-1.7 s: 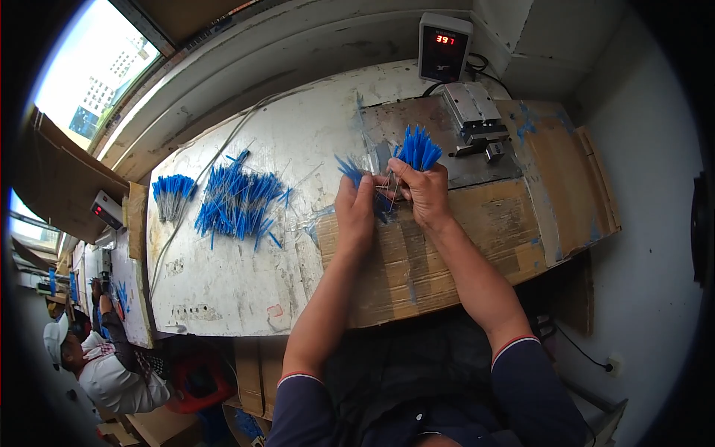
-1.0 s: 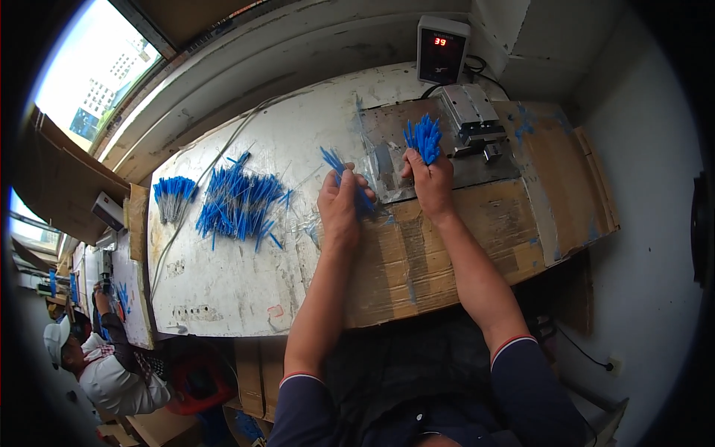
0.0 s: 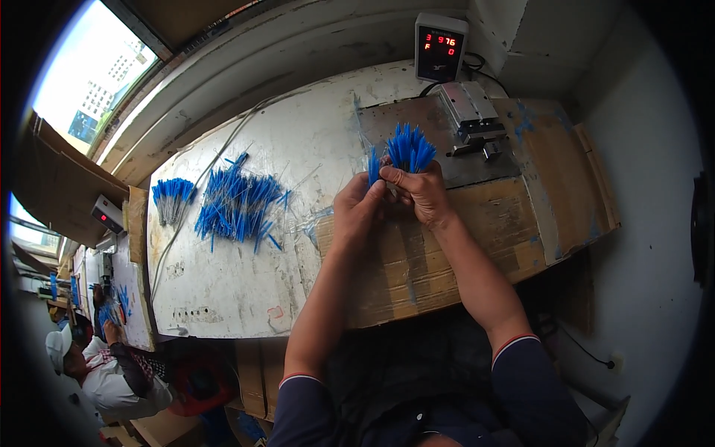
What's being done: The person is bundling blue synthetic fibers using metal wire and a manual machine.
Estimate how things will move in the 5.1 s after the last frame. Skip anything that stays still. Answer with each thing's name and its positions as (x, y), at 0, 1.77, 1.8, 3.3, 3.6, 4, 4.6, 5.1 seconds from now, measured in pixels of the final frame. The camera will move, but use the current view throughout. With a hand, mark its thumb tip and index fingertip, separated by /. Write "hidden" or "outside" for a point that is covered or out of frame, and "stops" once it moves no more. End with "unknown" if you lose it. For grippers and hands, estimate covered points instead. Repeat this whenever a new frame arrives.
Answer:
large bundle of blue-tipped wire brushes: (409, 159) (410, 157) (409, 157) (444, 153) (415, 158) (380, 184) (397, 165) (377, 178)
small bunch of blue-tipped wire brushes: (373, 175) (377, 176) (376, 176) (353, 176) (327, 185) (336, 184) (336, 176) hidden
left hand: (381, 182)/(386, 180) (377, 183)/(387, 178) (379, 183)/(386, 179) (368, 176)/(363, 160) (343, 171)/(347, 174) (357, 177)/(359, 178) (312, 169)/(346, 155) (341, 171)/(367, 162)
right hand: (385, 170)/(386, 165) (388, 169)/(394, 170) (388, 169)/(394, 170) (417, 150)/(419, 155) (393, 162)/(395, 167) (382, 181)/(377, 166) (378, 176)/(378, 176) (365, 191)/(362, 182)

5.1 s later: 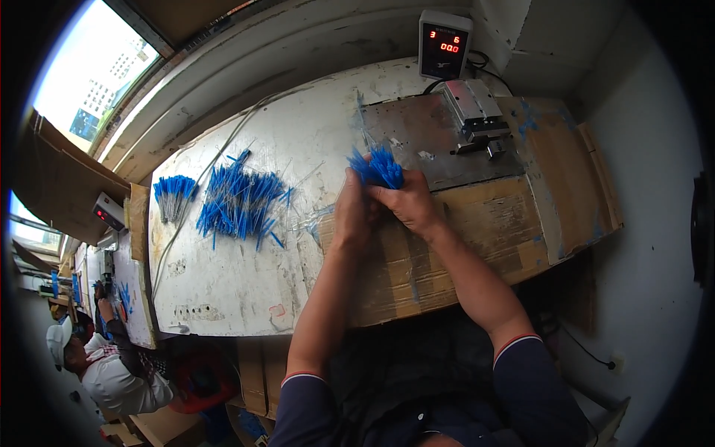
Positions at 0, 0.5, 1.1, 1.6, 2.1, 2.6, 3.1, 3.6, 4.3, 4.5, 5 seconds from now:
large bundle of blue-tipped wire brushes: (381, 175) (383, 172) (421, 156) (375, 177) (386, 173) (389, 172) (395, 170) (389, 174) (382, 183) (376, 190) (386, 191)
left hand: (344, 169)/(371, 160) (353, 169)/(377, 164) (355, 170)/(360, 155) (329, 167)/(333, 153) (338, 166)/(344, 153) (365, 175)/(365, 162) (352, 169)/(358, 166) (351, 173)/(357, 173) (333, 171)/(342, 146) (351, 178)/(354, 150) (399, 191)/(397, 171)
right hand: (369, 188)/(365, 179) (372, 185)/(369, 179) (409, 154)/(405, 161) (369, 194)/(367, 185) (370, 193)/(369, 186) (377, 188)/(376, 182) (381, 187)/(381, 182) (378, 195)/(378, 188) (366, 201)/(361, 188) (364, 209)/(361, 198) (354, 204)/(354, 201)

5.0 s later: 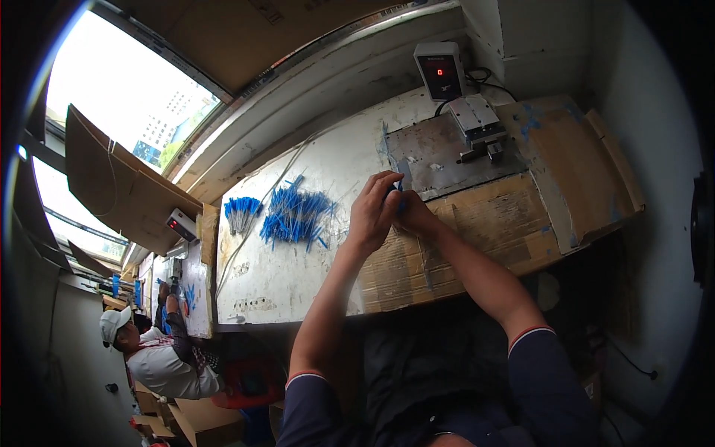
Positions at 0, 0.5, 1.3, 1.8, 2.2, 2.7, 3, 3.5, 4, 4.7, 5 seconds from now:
large bundle of blue-tipped wire brushes: (399, 196) hidden hidden (412, 181) (388, 199) (383, 195) (360, 202) (370, 191) (369, 197) (361, 202) (364, 201)
left hand: (399, 191)/(400, 178) (411, 192)/(408, 178) (402, 198)/(399, 191) (353, 205)/(345, 198) (330, 228)/(324, 224) (347, 225)/(348, 228) (350, 224)/(354, 225) (324, 231)/(319, 229) (311, 239)/(312, 239) (320, 205)/(320, 197) (325, 196)/(321, 182)
right hand: (380, 210)/(380, 208) (375, 213)/(376, 212) (378, 214)/(378, 216) (387, 188)/(388, 195) (382, 207)/(385, 209) (369, 204)/(372, 208) (348, 210)/(350, 214) (358, 198)/(358, 203) (357, 203)/(359, 207) (353, 216)/(355, 218) (355, 213)/(354, 214)

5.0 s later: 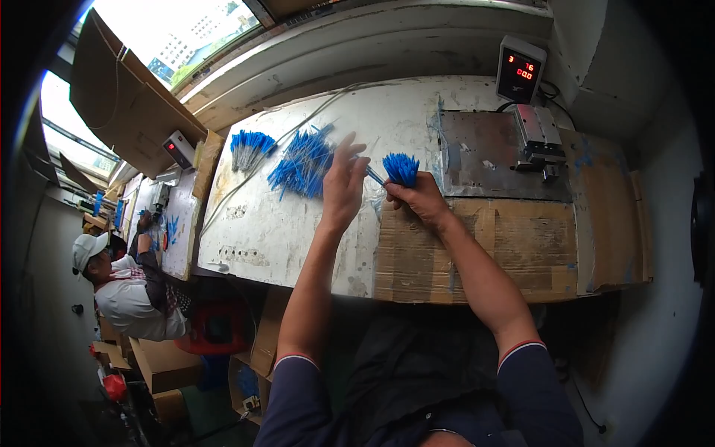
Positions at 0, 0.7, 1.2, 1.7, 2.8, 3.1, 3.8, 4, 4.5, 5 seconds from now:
large bundle of blue-tipped wire brushes: (401, 175) (414, 166) (393, 186) (423, 162) (415, 169) (424, 166) (392, 183) (409, 165) (416, 162) (418, 162)
left hand: (362, 159)/(359, 142) (355, 176)/(349, 174) (366, 189)/(364, 188) (358, 178)/(349, 183) (395, 194)/(390, 196) (392, 186)/(388, 185) (371, 184)/(370, 179) (331, 172)/(324, 164) (327, 179)/(321, 176) (312, 174)/(306, 168)
right hand: (387, 186)/(385, 186) (400, 172)/(399, 171) (398, 180)/(394, 173) (405, 167)/(405, 171) (399, 173)/(401, 171) (406, 170)/(407, 166) (399, 182)/(397, 175) (401, 174)/(401, 171) (404, 168)/(402, 167) (405, 168)/(403, 166)

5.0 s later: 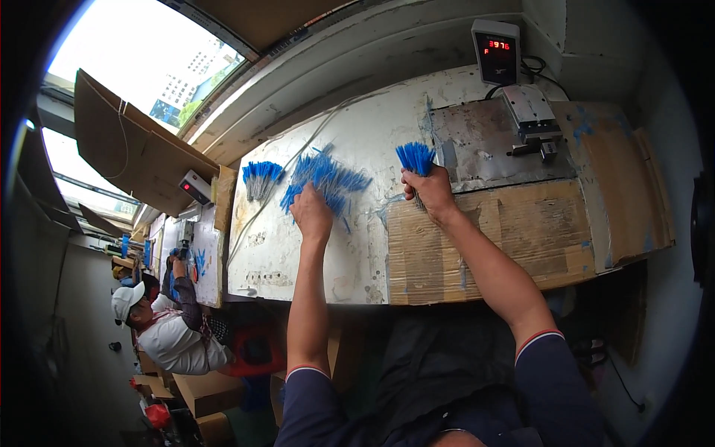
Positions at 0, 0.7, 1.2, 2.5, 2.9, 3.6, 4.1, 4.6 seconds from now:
large bundle of blue-tipped wire brushes: (417, 165) (413, 167) (411, 168) (419, 171) (423, 163) (411, 179) (417, 188) (469, 139)
small bunch of blue-tipped wire brushes: hidden hidden (336, 183) (361, 182) (388, 168) (397, 160) (401, 160) (385, 165)
left hand: (320, 193)/(314, 189) (350, 197)/(334, 185) (341, 193)/(334, 185) (365, 177)/(367, 172) (394, 166)/(397, 159) (406, 171)/(408, 161) (407, 170)/(412, 160) (391, 161)/(397, 158)

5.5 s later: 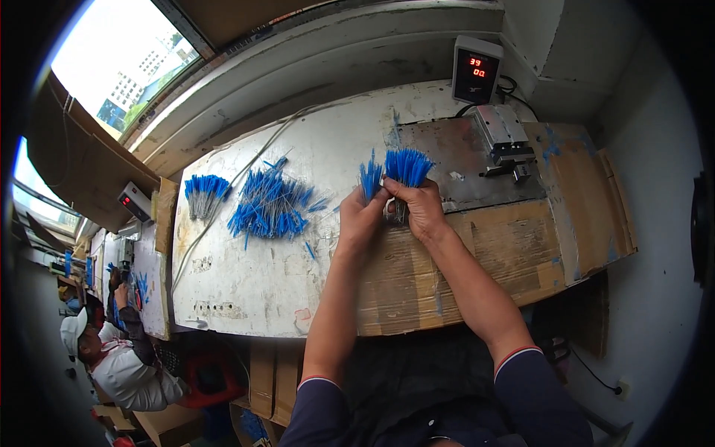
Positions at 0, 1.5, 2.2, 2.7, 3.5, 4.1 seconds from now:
large bundle of blue-tipped wire brushes: (404, 177) (426, 169) (445, 161) (446, 167) (383, 191) (411, 172)
small bunch of blue-tipped wire brushes: (370, 186) (371, 184) (368, 184) (362, 190) (352, 185) (378, 188)
left hand: (386, 187)/(386, 191) (384, 191)/(389, 188) (385, 193)/(389, 186) (374, 183)/(376, 176) (366, 180)/(370, 180) (391, 196)/(393, 199)
right hand: (389, 179)/(390, 176) (405, 169)/(409, 172) (425, 155)/(427, 159) (425, 158)/(425, 161) (388, 192)/(382, 184) (392, 177)/(394, 172)

